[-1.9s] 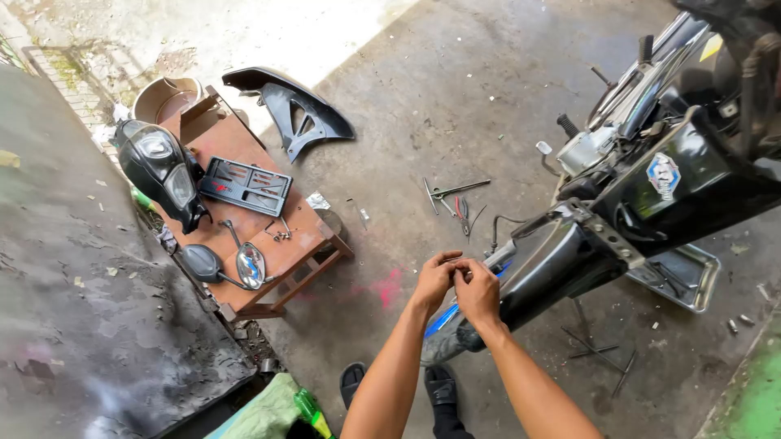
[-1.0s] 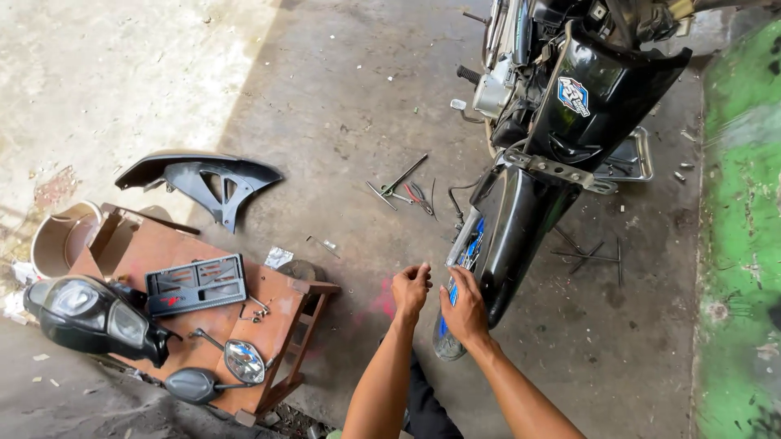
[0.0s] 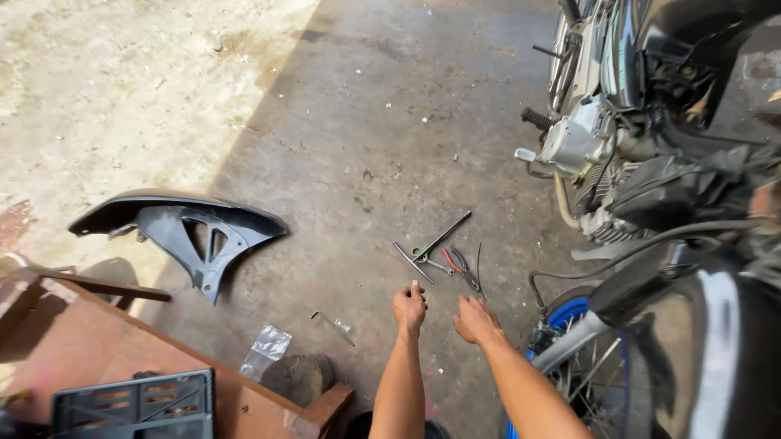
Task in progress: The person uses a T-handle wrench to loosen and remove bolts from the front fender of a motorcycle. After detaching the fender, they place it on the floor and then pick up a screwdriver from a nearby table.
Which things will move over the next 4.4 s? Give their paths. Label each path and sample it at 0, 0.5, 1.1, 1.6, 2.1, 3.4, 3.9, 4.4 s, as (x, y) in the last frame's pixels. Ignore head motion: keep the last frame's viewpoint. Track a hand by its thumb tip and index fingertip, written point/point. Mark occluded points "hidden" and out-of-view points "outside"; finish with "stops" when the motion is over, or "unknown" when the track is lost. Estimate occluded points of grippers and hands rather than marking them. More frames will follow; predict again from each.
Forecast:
metal T-handle wrench: (438, 240) (438, 240) (438, 240) (450, 249) (473, 246) (565, 235) (709, 322) outside
left hand: (415, 283)/(424, 293) (424, 269)/(425, 273) (414, 261)/(414, 262) (415, 259)/(414, 260) (427, 257)/(428, 257) (534, 217)/(532, 214) (658, 173)/(665, 172) (700, 167)/(700, 163)
right hand: (455, 317)/(460, 298) (451, 283)/(457, 271) (450, 266)/(443, 253) (446, 282)/(447, 273) (473, 263)/(473, 265) (560, 280)/(554, 280) outside/(665, 420) outside

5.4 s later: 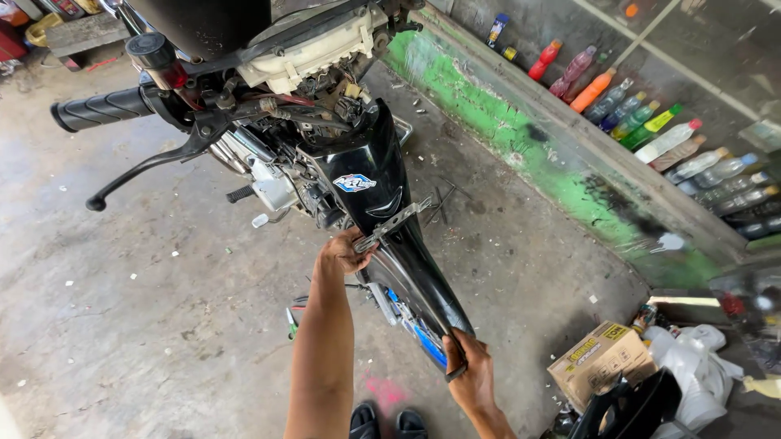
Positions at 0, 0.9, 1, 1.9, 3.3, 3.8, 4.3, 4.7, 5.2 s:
metal T-handle wrench: (417, 300) (430, 307) (428, 308) (436, 298) (430, 307) (422, 307) (419, 312) (409, 314) (401, 301)
left hand: (364, 227)/(368, 234) (364, 231)/(366, 238) (363, 229)/(364, 236) (363, 228)/(367, 227) (368, 226)/(369, 226) (363, 225)/(366, 226) (356, 233)/(361, 240) (324, 250)/(340, 245) (340, 230)/(348, 234)
right hand: (446, 342)/(447, 332) (473, 343)/(477, 331) (491, 341)/(478, 323) (478, 342)/(465, 349) (477, 345)/(516, 327) (459, 362)/(472, 349) (466, 347)/(509, 335) (440, 355)/(454, 340) (437, 350)/(441, 342)

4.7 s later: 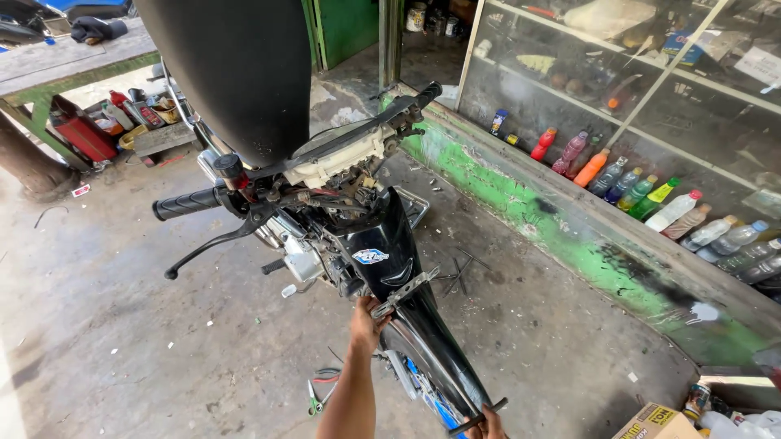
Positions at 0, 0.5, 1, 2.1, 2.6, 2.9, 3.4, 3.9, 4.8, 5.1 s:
metal T-handle wrench: (437, 372) (430, 347) (432, 342) (444, 346) (444, 346) (443, 348) (445, 350) (447, 355) stops
left hand: (362, 297)/(376, 295) (378, 279)/(385, 283) (379, 277)/(378, 274) (386, 280)/(385, 283) (387, 280)/(388, 284) (390, 278)/(389, 284) (389, 283)/(390, 290) (393, 283)/(389, 294) stops
right hand: (466, 419)/(482, 404) (462, 398)/(466, 392) (469, 383)/(464, 396) (481, 386)/(472, 412) (482, 398)/(488, 382) (482, 404)/(483, 390) (486, 399)/(488, 386) (483, 398)/(477, 402) (494, 420)/(519, 393) (490, 399)/(475, 438)

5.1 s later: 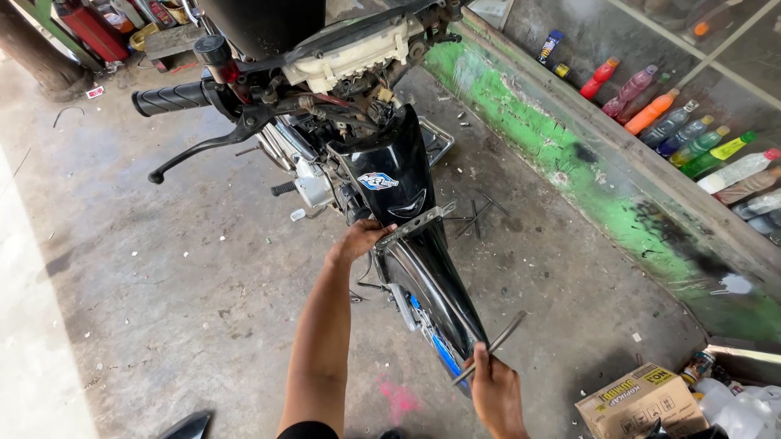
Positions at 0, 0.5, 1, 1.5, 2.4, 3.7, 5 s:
left hand: (393, 228)/(384, 242) (392, 228)/(387, 236) (391, 228)/(389, 234) (384, 222)/(385, 227) (391, 224)/(391, 230) (383, 228)/(385, 230) (371, 224)/(376, 224)
right hand: (482, 345)/(464, 379) (493, 362)/(511, 327) (489, 334)/(463, 354) (471, 346)/(476, 369) (480, 343)/(485, 349) (484, 337)/(513, 337) (477, 334)/(457, 363)

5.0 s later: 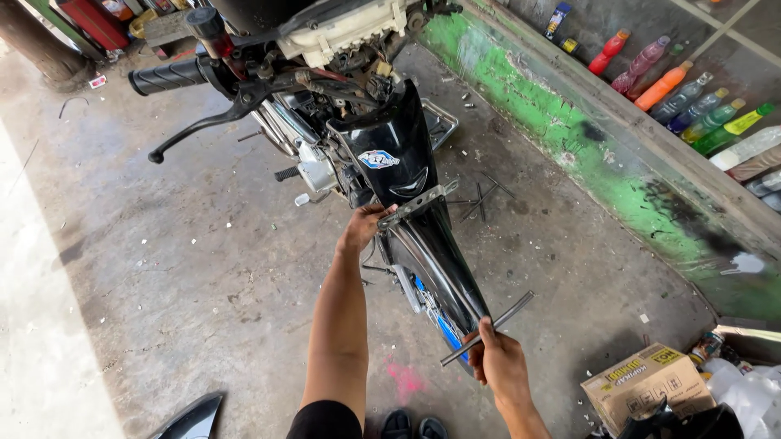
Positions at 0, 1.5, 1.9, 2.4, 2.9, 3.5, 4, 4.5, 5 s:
left hand: (378, 207)/(383, 207) (385, 213)/(385, 216) (389, 214)/(390, 216) (391, 210)/(388, 217) (396, 212)/(387, 208) (392, 213)/(386, 226) (389, 212)/(385, 223) (387, 210)/(381, 219) (391, 212)/(383, 215)
right hand: (486, 319)/(465, 348) (489, 331)/(515, 323) (476, 333)/(468, 354) (477, 334)/(507, 315) (475, 343)/(486, 320) (490, 324)/(475, 325) (488, 331)/(468, 327) (483, 346)/(507, 313) (476, 328)/(469, 336)

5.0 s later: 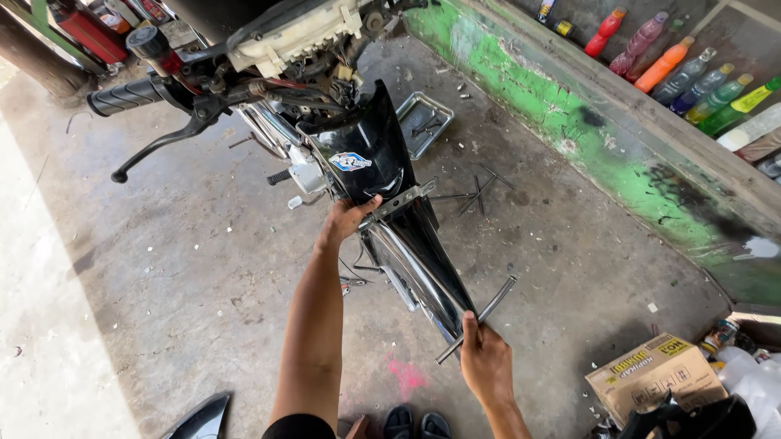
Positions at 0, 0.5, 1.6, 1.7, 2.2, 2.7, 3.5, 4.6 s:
left hand: (379, 203)/(373, 205) (378, 201)/(374, 207) (380, 194)/(378, 196) (381, 194)/(379, 197) (382, 193)/(379, 194) (381, 196)/(380, 193) (382, 194)/(380, 200) (370, 189)/(375, 196)
right hand: (465, 319)/(460, 327) (481, 316)/(516, 300) (458, 319)/(490, 297) (457, 315)/(479, 312) (484, 297)/(484, 300) (470, 313)/(482, 321) (476, 321)/(508, 287) (444, 329)/(445, 312)

